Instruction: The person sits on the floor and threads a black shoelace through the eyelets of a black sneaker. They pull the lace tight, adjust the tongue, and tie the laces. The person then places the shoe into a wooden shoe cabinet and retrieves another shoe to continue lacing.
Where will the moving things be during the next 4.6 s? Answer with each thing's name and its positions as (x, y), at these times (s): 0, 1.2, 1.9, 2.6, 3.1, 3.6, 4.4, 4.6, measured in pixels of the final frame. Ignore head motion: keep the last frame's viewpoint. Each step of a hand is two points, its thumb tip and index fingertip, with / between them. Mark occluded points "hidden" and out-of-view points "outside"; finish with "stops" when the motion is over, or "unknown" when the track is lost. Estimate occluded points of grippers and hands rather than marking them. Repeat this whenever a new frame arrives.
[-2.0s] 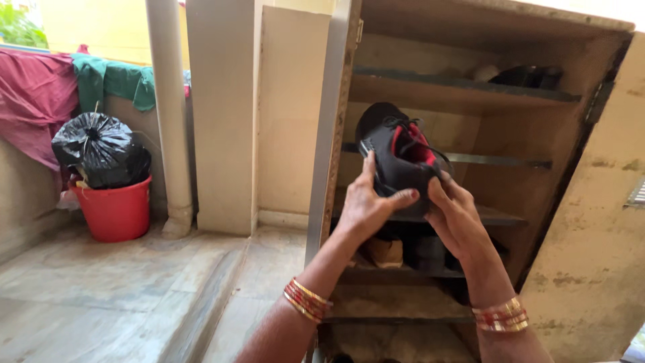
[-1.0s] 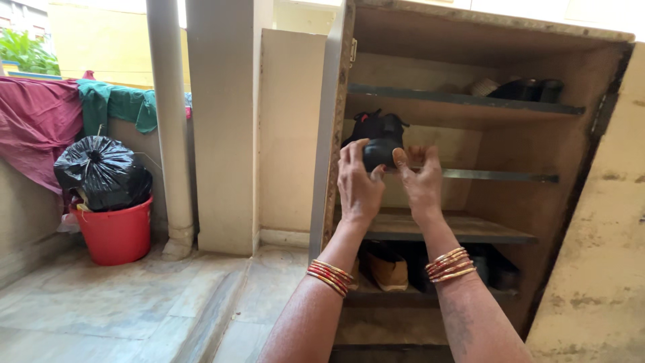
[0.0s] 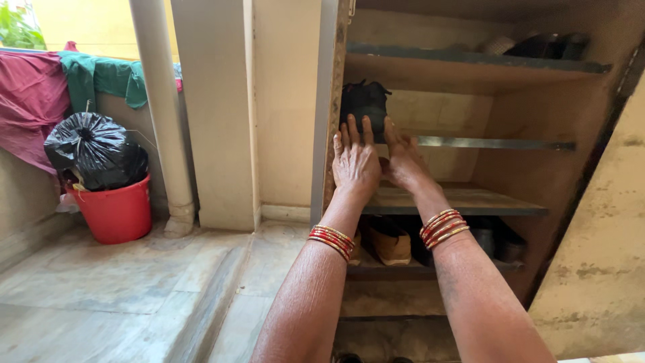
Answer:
left hand: (377, 160)/(361, 118) outside/(374, 329) outside outside outside outside outside outside
right hand: (377, 168)/(390, 121) (402, 357)/(397, 333) outside outside outside outside outside outside

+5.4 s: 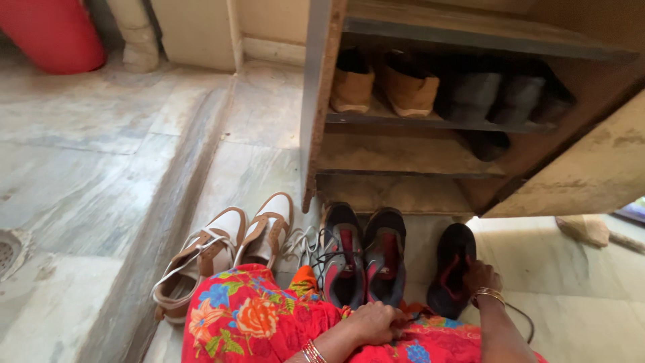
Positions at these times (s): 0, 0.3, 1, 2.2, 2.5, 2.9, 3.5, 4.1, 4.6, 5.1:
black sneaker with red lining: (453, 270) (438, 233) (350, 259) (359, 253) (366, 258) (362, 262) (356, 266) (352, 267) (342, 267) (341, 267)
black shoelace: (524, 318) (463, 281) (440, 271) (426, 259) (433, 279) (451, 298) (442, 282) (440, 284) (427, 279) (422, 278)
left hand: (403, 336)/(407, 319) (378, 290)/(385, 278) (349, 274)/(355, 266) (374, 264)/(378, 268) (365, 258)/(364, 245) (350, 264)/(349, 232) (359, 247)/(356, 239) (352, 251)/(342, 241) stops
right hand: (464, 256)/(470, 262) (461, 238)/(469, 243) (403, 255)/(393, 255) (492, 274)/(485, 259) (503, 268)/(496, 265) (394, 264)/(388, 263) (374, 277)/(370, 272) (375, 260)/(371, 257) (359, 245)/(357, 239) (355, 241)/(353, 238)

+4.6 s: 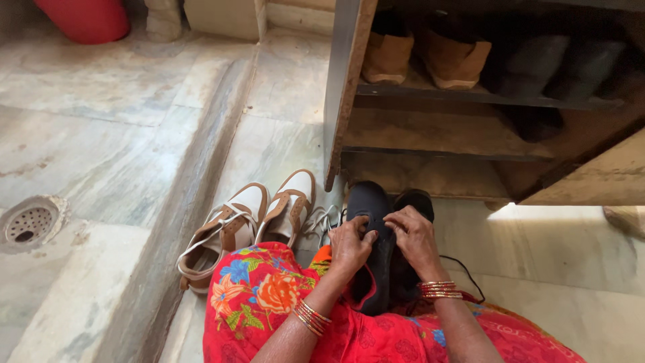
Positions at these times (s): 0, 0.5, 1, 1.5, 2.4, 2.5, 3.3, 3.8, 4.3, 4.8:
left hand: (375, 234)/(366, 219) (377, 232)/(367, 217) (378, 231)/(368, 217) (368, 224)/(372, 215) (368, 222)/(370, 216) (367, 218)/(368, 215) (358, 223)/(345, 204) (357, 234)/(353, 204) (348, 219)/(348, 211) (346, 219)/(344, 211)
right hand: (389, 225)/(388, 218) (385, 219)/(384, 217) (387, 225)/(382, 217) (387, 221)/(384, 216) (383, 215)/(382, 210) (377, 213)/(377, 208) (364, 211)/(366, 208) (352, 201)/(352, 199) (357, 215)/(358, 211) (356, 213)/(359, 209)

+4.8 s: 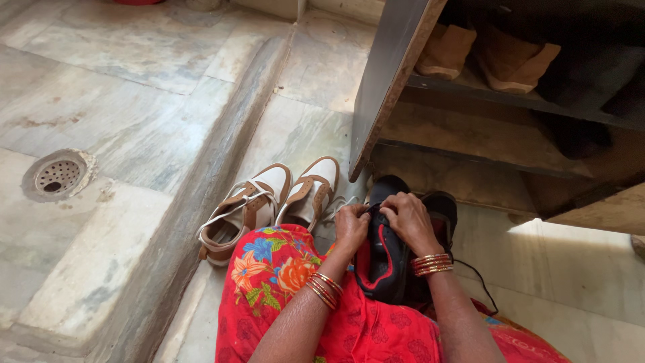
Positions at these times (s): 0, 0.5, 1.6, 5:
black shoelace: (475, 271) (473, 271) (471, 271) (401, 213)
right hand: (382, 209)/(385, 205) (381, 209)/(385, 209) (394, 205)/(394, 205) outside

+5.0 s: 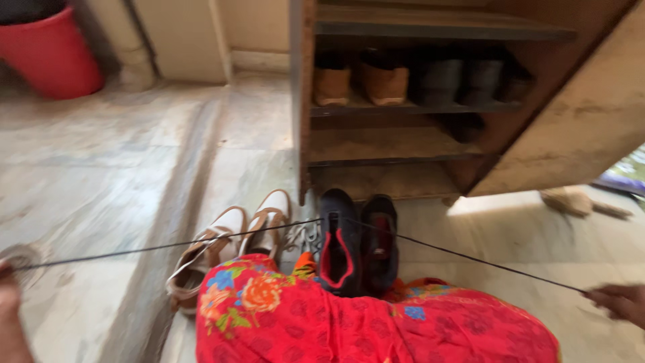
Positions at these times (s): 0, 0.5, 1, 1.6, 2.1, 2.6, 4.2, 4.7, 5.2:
black sneaker with red lining: (340, 242) (333, 244) (318, 253) (316, 247) (326, 249) (315, 241) (363, 237) stops
black shoelace: (348, 221) (321, 222) (403, 218) (334, 172) (288, 130) (341, 63) (357, 106) (372, 96) hidden

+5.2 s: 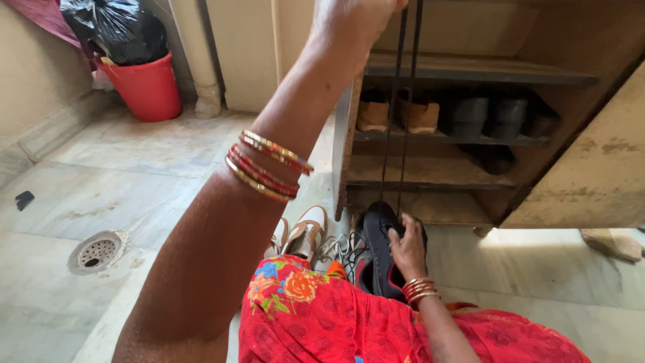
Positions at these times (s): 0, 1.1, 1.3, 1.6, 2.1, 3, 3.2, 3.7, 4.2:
black sneaker with red lining: (388, 250) (389, 256) (389, 256) (387, 252) (391, 255) (377, 254) (374, 254) (372, 249) (372, 243)
black shoelace: hidden hidden hidden (433, 269) (337, 232) (324, 230) (324, 231) (329, 230) (335, 227)

